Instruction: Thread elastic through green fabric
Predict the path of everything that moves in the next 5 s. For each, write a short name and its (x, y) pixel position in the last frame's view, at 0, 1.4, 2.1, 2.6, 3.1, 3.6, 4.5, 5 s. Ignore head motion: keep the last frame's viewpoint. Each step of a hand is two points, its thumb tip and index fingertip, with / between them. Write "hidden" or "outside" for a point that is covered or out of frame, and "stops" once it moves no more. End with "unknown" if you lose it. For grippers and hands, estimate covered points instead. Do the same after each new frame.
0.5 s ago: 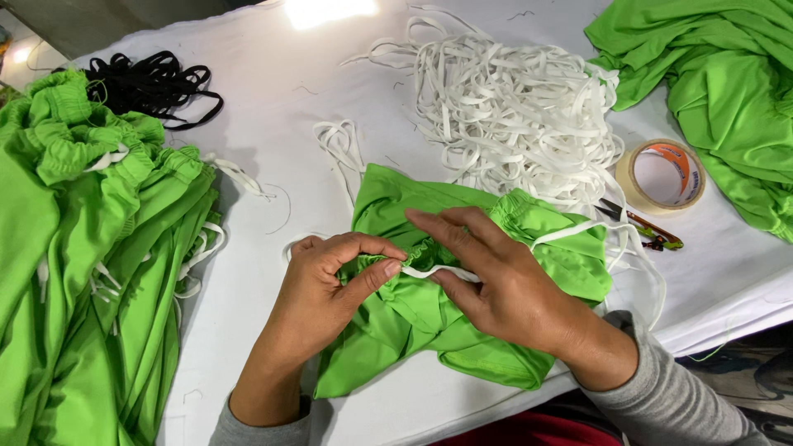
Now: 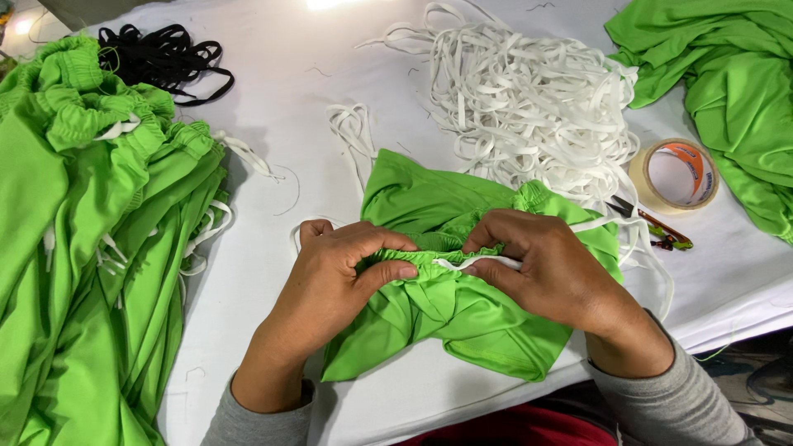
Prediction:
green shorts with gathered waistband: (458, 279) (441, 275) (452, 276) (452, 277) (452, 281) (452, 273) (456, 287) (466, 278)
white elastic drawstring: (481, 261) (445, 243) (457, 240) (464, 250) (465, 260) (450, 227) (470, 267) (466, 285)
left hand: (414, 269)/(415, 257) (384, 239)/(382, 233) (385, 254)/(386, 245) (404, 275)/(389, 258) (415, 266)/(407, 256) (394, 248)/(379, 257) (415, 296)/(413, 279) (425, 289)/(426, 273)
right hand: (465, 266)/(469, 256) (450, 263)/(417, 227) (464, 249)/(486, 253) (459, 260)/(501, 259) (449, 267)/(485, 263) (471, 267)/(449, 183) (471, 267)/(458, 257) (474, 287)/(442, 257)

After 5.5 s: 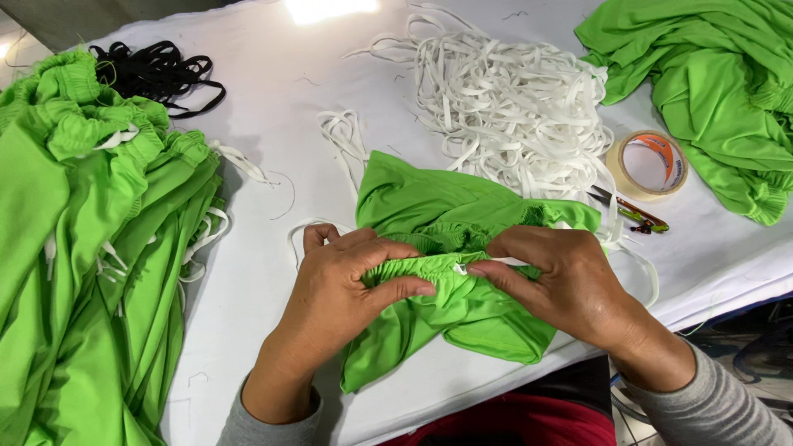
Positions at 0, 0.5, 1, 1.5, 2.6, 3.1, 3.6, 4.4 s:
green shorts with gathered waistband: (456, 263) (461, 266) (469, 259) (456, 267) (460, 265) (467, 265) (475, 263) (466, 262)
white elastic drawstring: (496, 263) (490, 240) (471, 270) (511, 288) (489, 277) (475, 275) (511, 295) (533, 286)
left hand: (429, 290)/(416, 260) (394, 251)/(384, 251) (433, 272)/(427, 266) (440, 303)/(432, 282) (433, 287)/(428, 269) (421, 262)/(422, 255) (419, 261)/(427, 251) (411, 248)/(409, 256)
right hand: (474, 274)/(487, 260) (542, 251)/(537, 239) (476, 289)/(447, 254) (490, 298)/(535, 300) (524, 289)/(507, 265) (536, 290)/(495, 277) (545, 305)/(529, 297) (561, 302)/(551, 290)

